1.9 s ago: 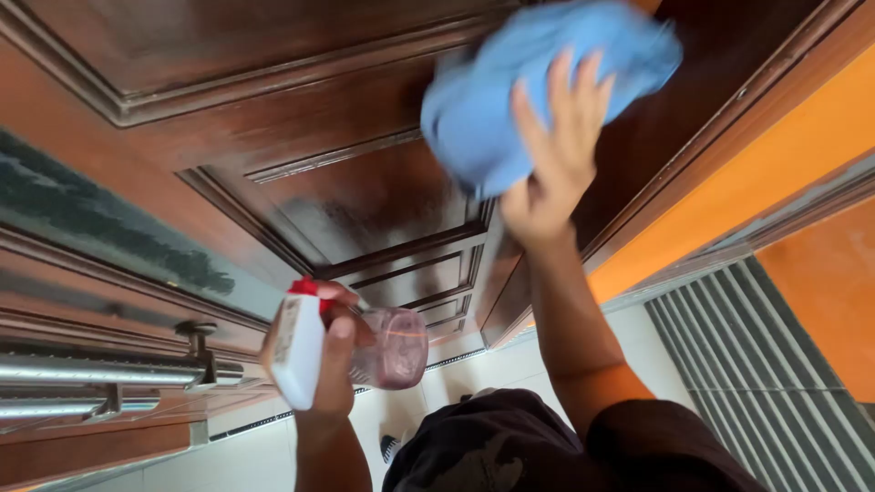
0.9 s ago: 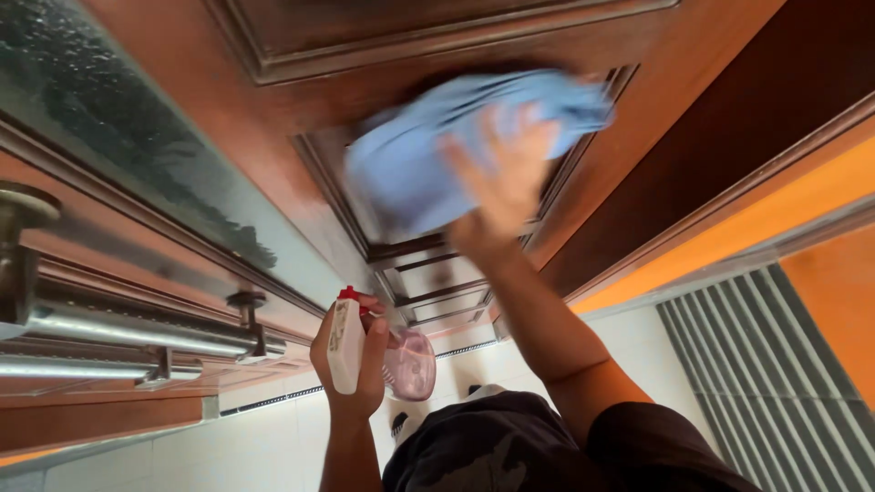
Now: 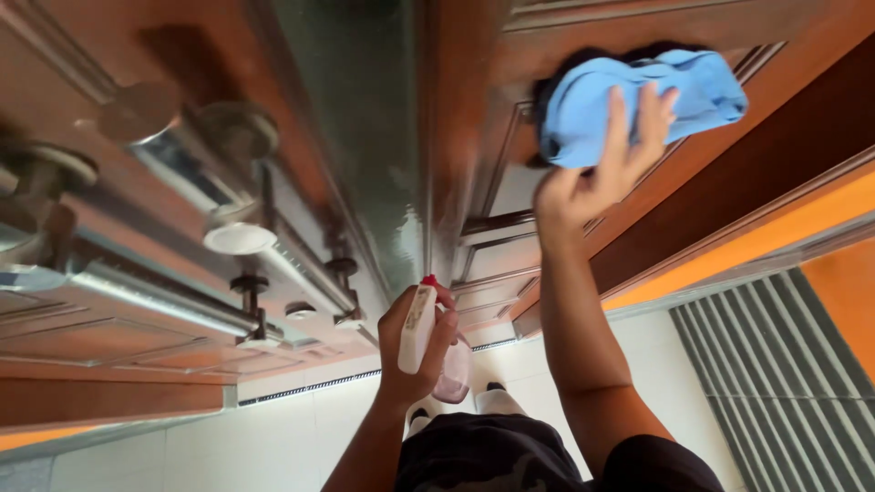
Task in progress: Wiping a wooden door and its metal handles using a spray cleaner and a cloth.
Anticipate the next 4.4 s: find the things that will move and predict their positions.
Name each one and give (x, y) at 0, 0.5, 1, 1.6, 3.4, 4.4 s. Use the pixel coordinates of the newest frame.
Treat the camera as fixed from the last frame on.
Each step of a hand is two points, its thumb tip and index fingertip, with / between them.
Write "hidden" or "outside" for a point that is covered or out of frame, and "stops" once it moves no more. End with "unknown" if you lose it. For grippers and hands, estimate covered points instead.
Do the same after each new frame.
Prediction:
blue cleaning cloth: (636, 102) (536, 214) (755, 163) (696, 58) hidden (572, 240)
pink spray bottle with white and red trigger head: (437, 350) (464, 354) (449, 363) (457, 334) (462, 313) (453, 333)
left hand: (451, 313)/(451, 298) (481, 323)/(482, 310) (467, 329)/(468, 314) (477, 306)/(478, 293) (478, 280)/(474, 253) (466, 296)/(461, 274)
right hand: (592, 132)/(617, 89) (534, 238)/(525, 210) (738, 175)/(750, 155) (687, 46)/(695, 34) unknown

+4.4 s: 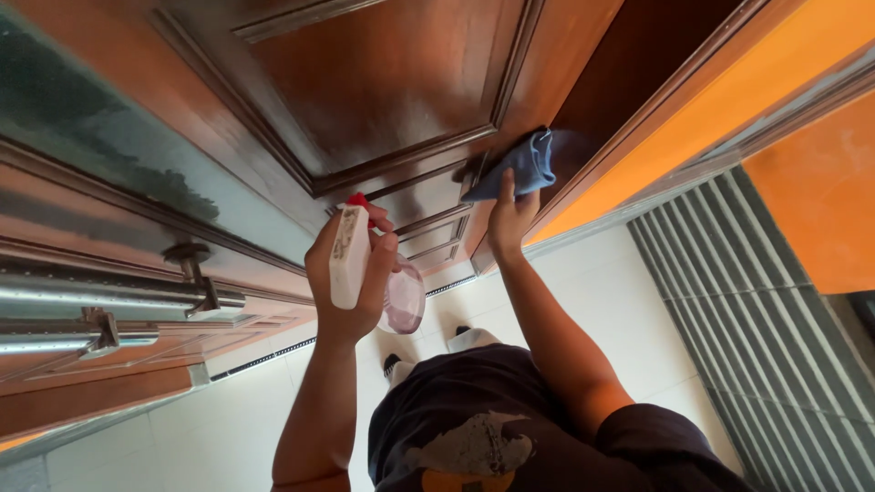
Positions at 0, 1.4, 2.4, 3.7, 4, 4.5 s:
blue cleaning cloth: (522, 167) (470, 201) (509, 181) (502, 176) (495, 207) (455, 247)
pink spray bottle with white and red trigger head: (381, 279) (382, 298) (385, 297) (397, 298) (394, 296) (385, 301)
left hand: (391, 239)/(383, 215) (384, 258)/(376, 240) (388, 257)/(380, 240) (406, 262)/(402, 244) (402, 261)/(398, 243) (389, 267)/(382, 252)
right hand: (508, 173)/(514, 161) (475, 195)/(473, 191) (479, 191)/(498, 185) (472, 179)/(481, 168) (480, 213)/(487, 201) (463, 231)/(459, 235)

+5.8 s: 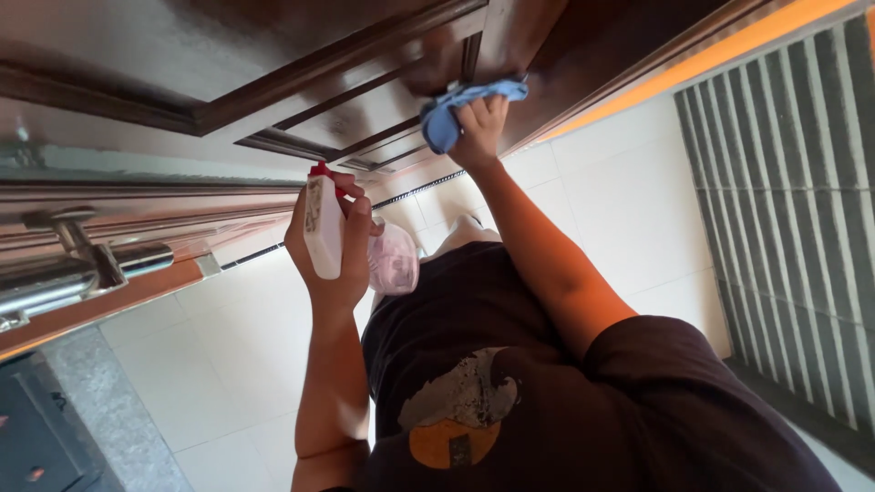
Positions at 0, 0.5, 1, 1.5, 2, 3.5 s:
blue cleaning cloth: (462, 109) (466, 104) (458, 114) (503, 37) outside outside
pink spray bottle with white and red trigger head: (364, 246) (355, 224) (354, 220) (339, 234) (298, 253) (266, 259)
left hand: (365, 201)/(352, 181) (345, 181)/(331, 166) (345, 174)/(334, 160) (328, 184)/(318, 166) (287, 203)/(274, 185) (250, 205)/(239, 185)
right hand: (446, 117)/(454, 106) (466, 124)/(462, 108) (448, 119)/(452, 113) (504, 28)/(501, 18) (383, 33)/(392, 23) outside

